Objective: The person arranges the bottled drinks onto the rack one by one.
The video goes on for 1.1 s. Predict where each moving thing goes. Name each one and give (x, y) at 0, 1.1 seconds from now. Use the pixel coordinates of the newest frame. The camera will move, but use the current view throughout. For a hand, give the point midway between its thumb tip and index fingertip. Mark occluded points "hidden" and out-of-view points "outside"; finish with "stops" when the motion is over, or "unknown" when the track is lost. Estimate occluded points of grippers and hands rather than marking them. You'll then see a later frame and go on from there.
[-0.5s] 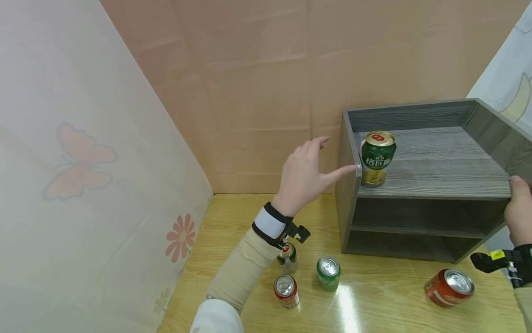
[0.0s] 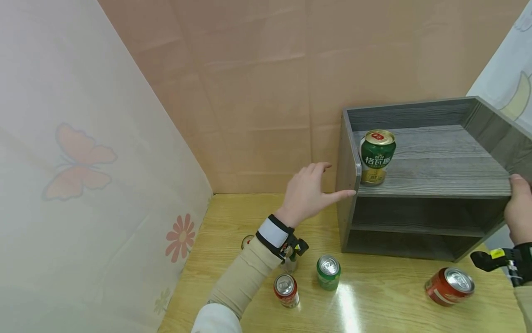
left hand: (347, 178) (348, 220)

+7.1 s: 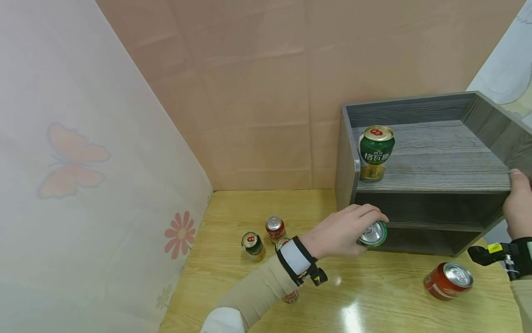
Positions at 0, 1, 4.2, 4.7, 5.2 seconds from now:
green soda can with silver top: (372, 235) (377, 221) hidden hidden hidden
left hand: (384, 236) (387, 217) (391, 203) stops

